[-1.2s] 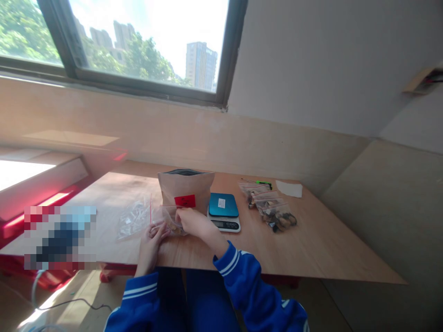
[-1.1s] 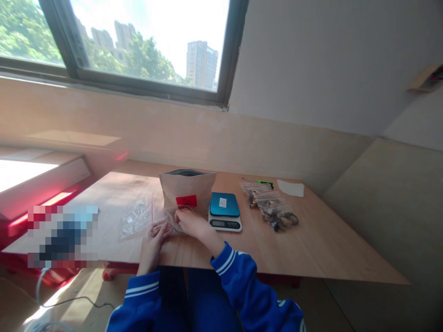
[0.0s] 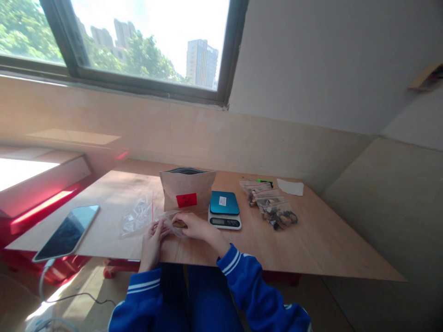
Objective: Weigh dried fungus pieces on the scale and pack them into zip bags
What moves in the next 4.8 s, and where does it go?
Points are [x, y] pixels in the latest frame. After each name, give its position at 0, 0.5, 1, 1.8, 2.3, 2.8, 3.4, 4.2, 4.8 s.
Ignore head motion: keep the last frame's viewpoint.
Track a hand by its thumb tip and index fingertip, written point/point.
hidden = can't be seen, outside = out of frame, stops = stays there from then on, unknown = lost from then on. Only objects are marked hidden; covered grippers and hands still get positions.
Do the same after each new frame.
tan dried fungus pieces: [179, 223] [189, 202] [192, 169] hidden hidden hidden hidden hidden hidden
small dark dried fungus piece: hidden hidden hidden hidden hidden hidden [187, 220] [192, 202] hidden
right hand: [180, 229]/[170, 228] [191, 202]/[184, 196] [191, 169]/[181, 168] [180, 180]/[175, 181] [185, 221]/[179, 225] [183, 236]/[177, 230] [188, 231]/[182, 224] [187, 209]/[190, 197] [193, 173]/[190, 166]

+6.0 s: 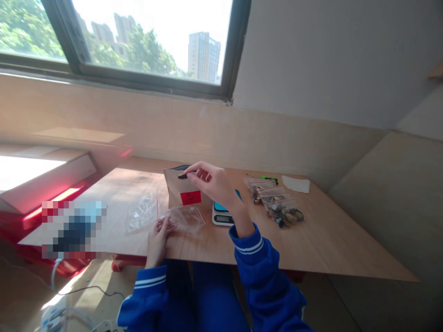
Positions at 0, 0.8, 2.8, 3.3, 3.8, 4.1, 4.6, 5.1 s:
clear zip bag with red seal: [185, 219] [178, 218] [142, 210] [146, 206] stops
clear zip bag with red seal and white sticker: [291, 212] [291, 212] [291, 212] [292, 211] [286, 208] [286, 198] [201, 219] [195, 215]
left hand: [171, 218]/[169, 219] [164, 218]/[164, 215] [128, 204]/[118, 198] [138, 190]/[131, 185] [156, 205]/[149, 195] [167, 206]/[170, 207] [192, 220]/[200, 231] [200, 221]/[195, 234]
right hand: [189, 175]/[185, 175] [193, 225]/[193, 222] [267, 207]/[269, 198] [267, 209]/[276, 202] [285, 211]/[283, 203] [294, 202]/[289, 191] [209, 234]/[196, 228] [195, 235]/[194, 231]

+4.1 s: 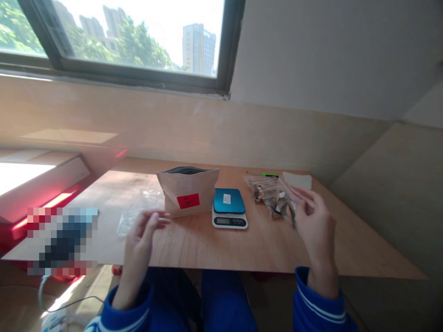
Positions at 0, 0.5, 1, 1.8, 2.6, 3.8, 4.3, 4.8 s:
clear zip bag with red seal and white sticker: [293, 203] [197, 237] [189, 231] [203, 233] hidden [183, 223] stops
bunch of tan and dark dried fungus pieces: hidden hidden hidden [205, 237] [181, 231] [190, 198] [188, 164] [186, 165]
left hand: [161, 214]/[165, 214] [190, 227]/[199, 239] [198, 229]/[193, 242] [183, 227]/[190, 226] unknown
right hand: [299, 203]/[294, 191] [208, 244]/[194, 237] [194, 244]/[192, 240] [224, 210]/[220, 215] [178, 236]/[174, 227] [191, 205]/[192, 188] [189, 168]/[187, 154] [190, 169]/[180, 156]

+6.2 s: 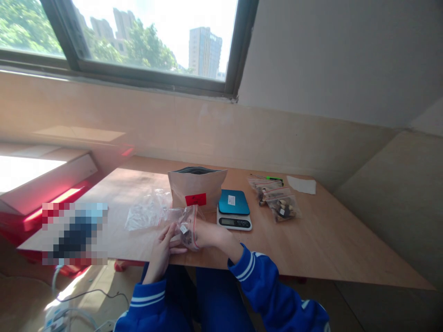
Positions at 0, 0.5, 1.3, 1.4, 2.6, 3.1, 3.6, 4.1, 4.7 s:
clear zip bag with red seal and white sticker: [185, 228] [181, 225] [186, 225] [186, 225] [184, 229] [176, 226] [170, 229] [173, 230] [173, 222]
dark dried fungus piece: hidden [197, 221] [210, 163] [202, 165] hidden hidden hidden hidden hidden
small brown and dark dried fungus pieces: hidden [185, 240] [187, 241] [187, 240] [183, 242] [194, 224] [206, 167] [200, 166] hidden
left hand: [179, 226]/[178, 222] [176, 227]/[174, 224] [175, 227]/[176, 224] [175, 227]/[175, 225] [177, 223]/[178, 217] [167, 221]/[166, 220] [152, 222]/[157, 221] [154, 222]/[159, 222] [151, 222]/[159, 213]

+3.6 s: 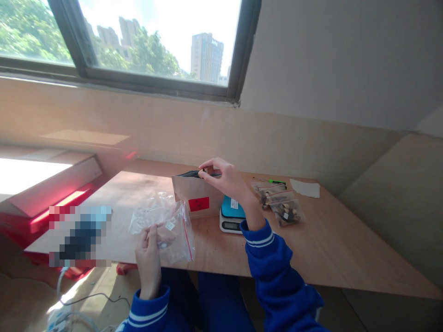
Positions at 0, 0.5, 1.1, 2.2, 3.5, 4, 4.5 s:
clear zip bag with red seal and white sticker: [174, 233] [176, 234] [176, 226] [151, 213] [155, 213] stops
clear zip bag of dried fungus: [286, 210] [286, 210] [286, 210] [286, 210] [206, 237] [206, 241] [209, 232]
left hand: [155, 226]/[161, 225] [157, 225]/[162, 225] [154, 226]/[162, 217] [136, 203]/[137, 201] [193, 224]/[202, 227] [200, 234]/[198, 242] [213, 243]/[208, 254]
right hand: [201, 173]/[200, 170] [192, 171]/[196, 166] [185, 232]/[195, 210] [270, 213]/[276, 209] [215, 246]/[202, 245] [212, 248]/[203, 241] [218, 226]/[216, 231]

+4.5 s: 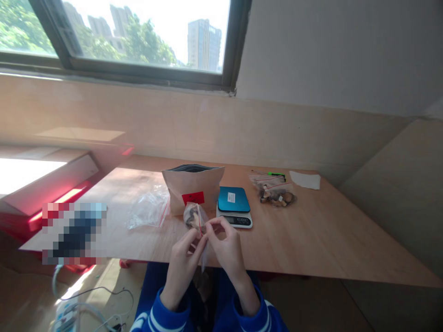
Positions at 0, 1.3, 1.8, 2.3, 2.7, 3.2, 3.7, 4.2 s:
clear zip bag of dried fungus: [197, 229] [186, 231] [184, 227] [186, 225] [188, 226] [182, 226] stops
bunch of tan and dark dried fungus pieces: hidden [197, 231] [202, 229] [202, 210] [207, 157] [196, 165] [196, 154] [190, 170]
left hand: [206, 238]/[202, 249] [184, 240]/[189, 217] [189, 237]/[185, 216] [183, 230]/[183, 217] [185, 231]/[185, 218] [181, 231]/[182, 220] stops
right hand: [212, 221]/[210, 226] [190, 248]/[184, 229] [198, 244]/[192, 231] [200, 216]/[196, 204] [208, 163]/[208, 149] [196, 162]/[187, 154] [196, 155]/[194, 143] [195, 169]/[188, 166]

